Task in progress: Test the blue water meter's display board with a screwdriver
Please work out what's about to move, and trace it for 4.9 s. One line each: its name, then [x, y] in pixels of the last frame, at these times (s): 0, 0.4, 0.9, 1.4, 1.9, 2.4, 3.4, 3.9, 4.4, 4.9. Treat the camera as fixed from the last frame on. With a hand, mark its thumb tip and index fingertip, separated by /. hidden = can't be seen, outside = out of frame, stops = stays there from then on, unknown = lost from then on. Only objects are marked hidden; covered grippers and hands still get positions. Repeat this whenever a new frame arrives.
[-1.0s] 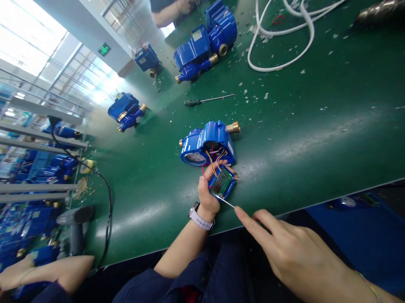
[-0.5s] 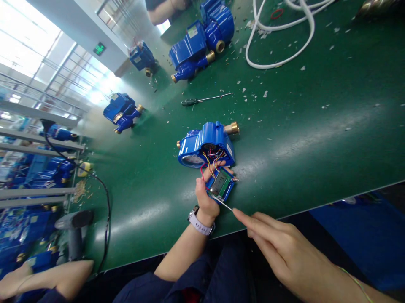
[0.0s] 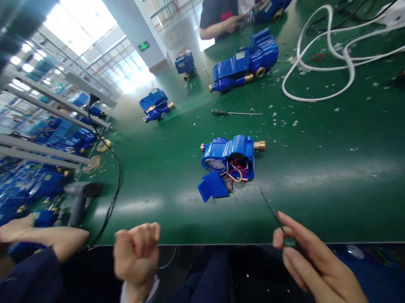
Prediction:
screwdriver with dark green handle: [280, 226] [287, 290] hidden [246, 225] [246, 230] [251, 212] [309, 207] stops
display board in blue casing: [213, 187] [213, 187] [213, 187] [213, 187] [239, 205] [242, 203] [248, 200] [248, 201] [249, 202] [245, 203]
left hand: [114, 242]/[130, 262] [210, 209]/[239, 223] [263, 240]/[316, 242] [229, 261]/[232, 235] [244, 230]/[231, 194] [241, 216]/[229, 195] [239, 208]/[232, 201] [234, 204]/[232, 201] [237, 208]/[235, 206] [245, 215]/[229, 205]
right hand: [292, 249]/[281, 219] [272, 265]/[267, 234] [232, 298]/[233, 236] [250, 212]/[247, 197] [256, 213]/[254, 208] [272, 215]/[269, 203] [252, 208]/[257, 181] [245, 214]/[260, 179] [251, 211]/[260, 182] [248, 211]/[254, 186]

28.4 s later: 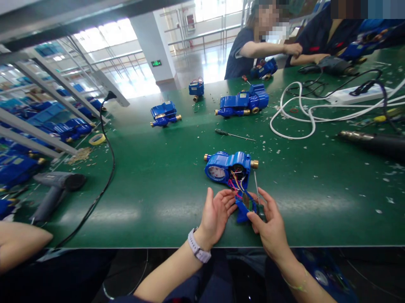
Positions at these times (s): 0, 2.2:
display board in blue casing: [246, 206] [229, 202]
left hand: [210, 187]/[232, 192] [216, 177]/[236, 187]

